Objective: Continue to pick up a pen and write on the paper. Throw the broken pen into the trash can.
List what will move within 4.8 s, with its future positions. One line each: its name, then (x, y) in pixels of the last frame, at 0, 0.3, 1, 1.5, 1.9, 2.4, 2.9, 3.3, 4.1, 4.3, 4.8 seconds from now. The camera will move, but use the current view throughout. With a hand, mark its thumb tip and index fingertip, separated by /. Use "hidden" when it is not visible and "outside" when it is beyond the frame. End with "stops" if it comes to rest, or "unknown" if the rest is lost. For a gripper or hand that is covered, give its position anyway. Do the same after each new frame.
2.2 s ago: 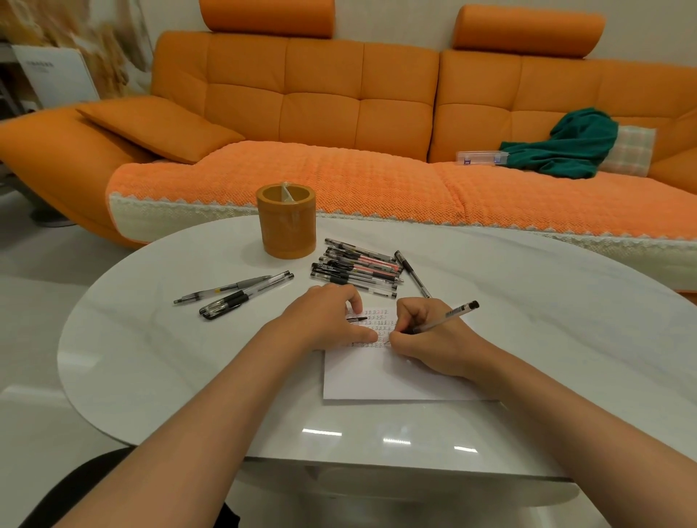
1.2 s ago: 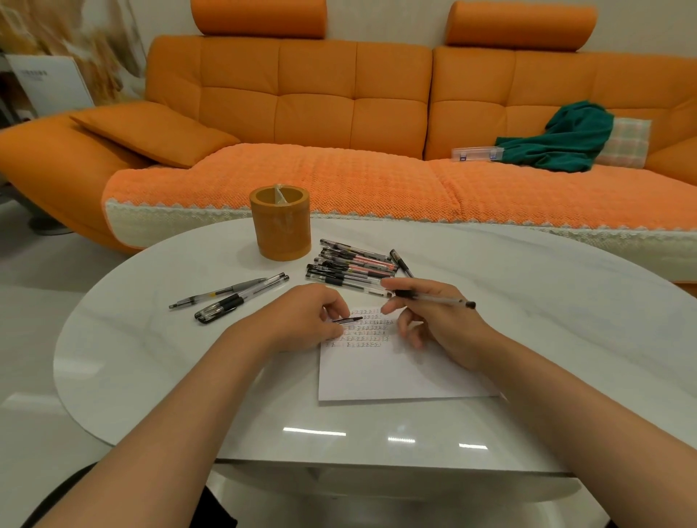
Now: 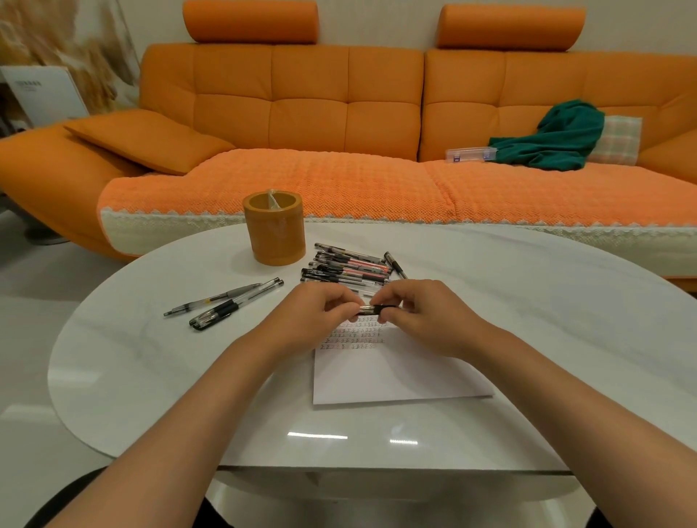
clear gel pen with black grip: (394, 310) (396, 313) (476, 315) outside outside outside hidden hidden hidden hidden hidden
clear gel pen with black grip and dark refill: (230, 304) (230, 304) (230, 304) (230, 304) (230, 304) (230, 304) (230, 304) (234, 303) (243, 302) (283, 296) (362, 301)
left hand: (359, 304)/(366, 307) (374, 308)/(371, 315) (412, 308)/(425, 309) (668, 356)/(663, 339) (696, 376)/(682, 353) outside/(682, 357) (485, 314)/(482, 298) (272, 299)/(273, 279) (226, 310)/(229, 298) (256, 300)/(258, 294) (345, 305)/(342, 291)
right hand: (382, 309)/(369, 304) (357, 323)/(402, 327) (455, 313)/(440, 309) outside outside outside (523, 307)/(516, 316) (300, 298)/(291, 293) (241, 299)/(240, 295) (272, 300)/(267, 286) (373, 308)/(360, 284)

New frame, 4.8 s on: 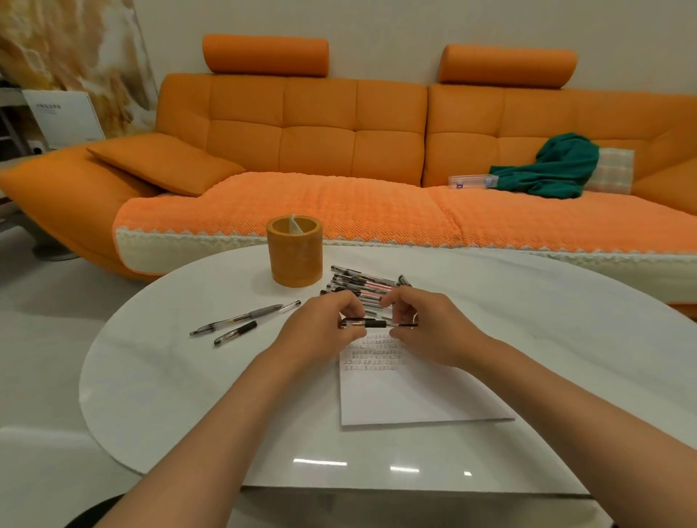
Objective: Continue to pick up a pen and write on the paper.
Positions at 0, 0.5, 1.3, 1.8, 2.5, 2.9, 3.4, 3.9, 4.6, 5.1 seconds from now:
clear gel pen with black grip and dark refill: (383, 323) (422, 328) (435, 344) (454, 341) (453, 344) (453, 346) (453, 347) (455, 347) (454, 347) (442, 335)
left hand: (367, 327)/(365, 313) (394, 323)/(394, 327) (371, 331)/(370, 328) (380, 337)/(376, 323) (396, 353)/(378, 325) (395, 354)/(377, 325) (395, 354)/(377, 326) (396, 354)/(377, 325) (395, 355)/(377, 326) (371, 322)/(379, 324)
right hand: (393, 330)/(382, 307) (399, 322)/(404, 333) (424, 322)/(398, 311) (415, 354)/(410, 349) (404, 361)/(415, 362) (405, 362)/(415, 362) (405, 362)/(416, 364) (407, 360)/(421, 361) (408, 364)/(420, 364) (430, 325)/(404, 302)

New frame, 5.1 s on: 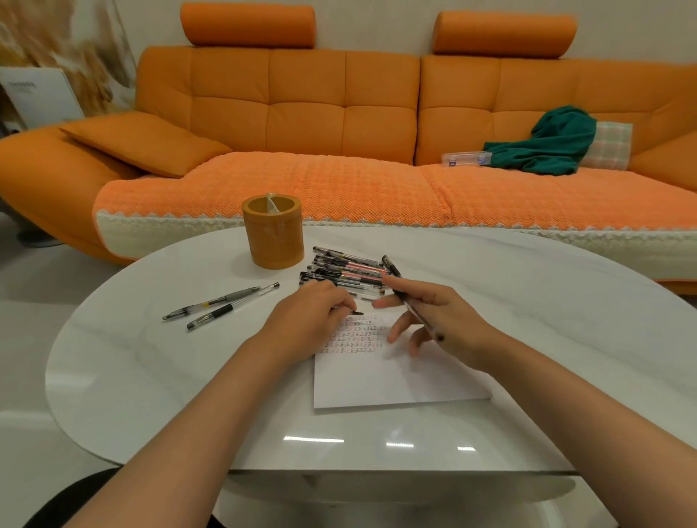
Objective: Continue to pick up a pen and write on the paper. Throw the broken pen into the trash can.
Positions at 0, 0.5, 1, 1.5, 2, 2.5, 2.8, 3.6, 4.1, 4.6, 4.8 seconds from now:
clear gel pen with black grip and dark refill: (417, 315) (398, 300) (400, 302) (404, 322) (404, 322) (451, 329) (608, 339) outside outside hidden hidden
left hand: (349, 303)/(358, 305) (348, 293)/(353, 289) (364, 309)/(367, 312) (368, 333)/(368, 340) (372, 327)/(365, 336) (388, 323)/(400, 324) (533, 323)/(542, 317) outside outside/(677, 347) (410, 302)/(405, 293) (293, 298)/(293, 284)
right hand: (408, 305)/(381, 282) (396, 302)/(379, 294) (376, 307)/(364, 304) (348, 336)/(400, 341) (355, 332)/(404, 336) (409, 327)/(414, 327) (572, 326)/(566, 327) outside outside (431, 300)/(428, 308) (318, 289)/(313, 297)

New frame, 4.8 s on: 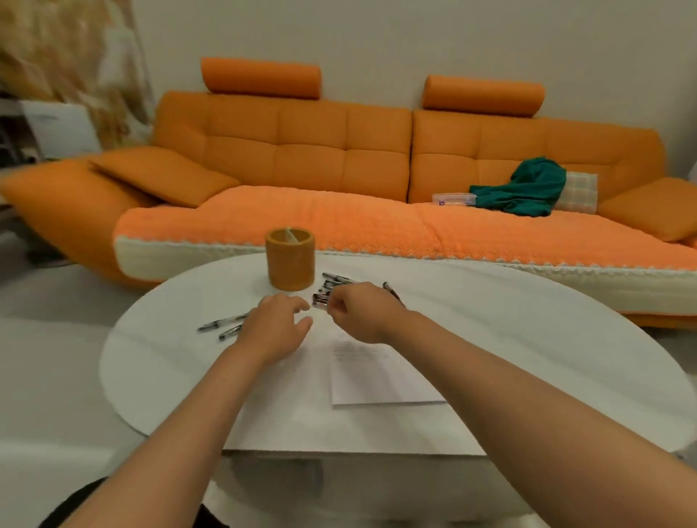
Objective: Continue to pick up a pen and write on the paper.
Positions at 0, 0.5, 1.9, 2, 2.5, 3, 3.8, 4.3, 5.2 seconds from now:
clear gel pen with black grip: (240, 329) (263, 326) (383, 328) (386, 328) (400, 320) (408, 318) (429, 337) stops
left hand: (312, 314)/(311, 303) (232, 329)/(236, 324) (364, 326)/(369, 319) (367, 326)/(372, 319) (364, 318)/(369, 309) (373, 346)/(358, 329) (378, 350)/(362, 332) stops
right hand: (334, 306)/(329, 313) (254, 320)/(246, 316) (369, 322)/(371, 331) (372, 320)/(377, 330) (381, 311)/(374, 306) (385, 328)/(387, 318) (388, 353)/(396, 350) stops

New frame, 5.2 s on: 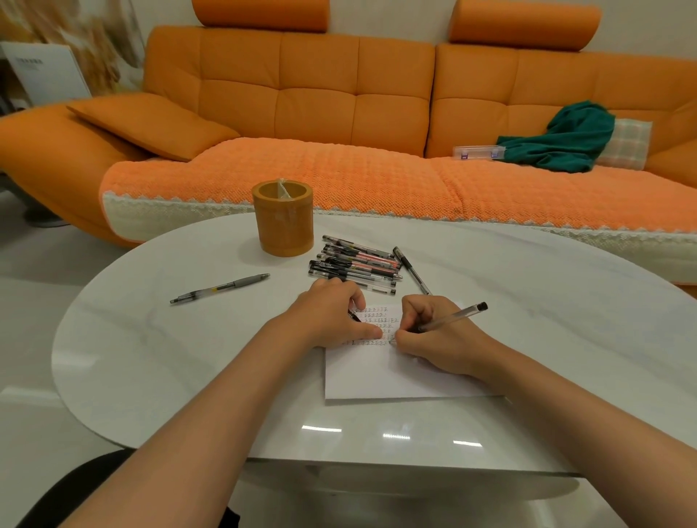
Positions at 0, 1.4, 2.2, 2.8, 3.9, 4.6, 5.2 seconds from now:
clear gel pen with black grip: (446, 319) (409, 277) (416, 291) (400, 302) (363, 296) (347, 280) (345, 280)
grey retractable pen: (220, 288) (220, 288) (220, 288) (220, 288) (220, 288) (249, 287) (357, 285)
left hand: (383, 330)/(364, 306) (356, 304)/(361, 291) (381, 292)/(378, 309) (370, 308)/(371, 325) (231, 288)/(244, 281) (270, 273)/(283, 267) (334, 287)/(341, 276)
right hand: (397, 336)/(409, 336) (402, 283)/(400, 263) (376, 305)/(389, 309) (346, 312)/(389, 322) (318, 290)/(336, 292) (332, 281)/(322, 260) (376, 282)/(372, 279)

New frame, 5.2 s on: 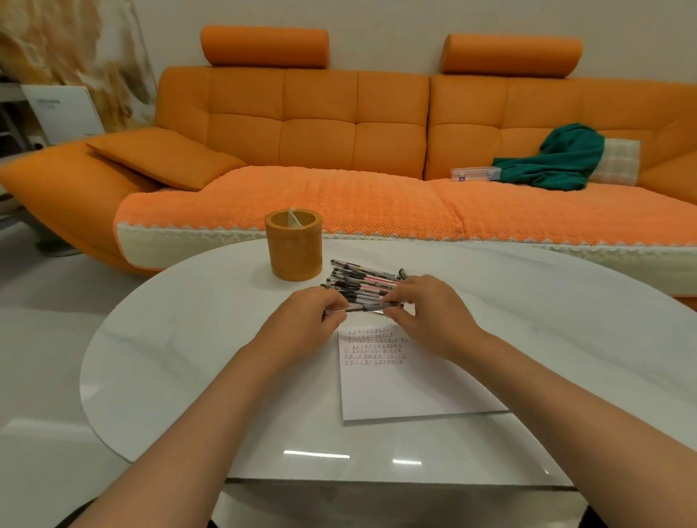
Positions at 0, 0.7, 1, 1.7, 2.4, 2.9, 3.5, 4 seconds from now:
grey retractable pen: (367, 308) (413, 330) (411, 327) (445, 314) (452, 333) stops
left hand: (346, 311)/(351, 299) (364, 328)/(377, 331) (375, 339)/(377, 330) (390, 346)/(375, 327) (395, 352)/(374, 324) stops
right hand: (385, 305)/(381, 302) (371, 338)/(420, 340) (366, 345)/(408, 344) (397, 309)/(404, 329) (412, 353)/(422, 351) stops

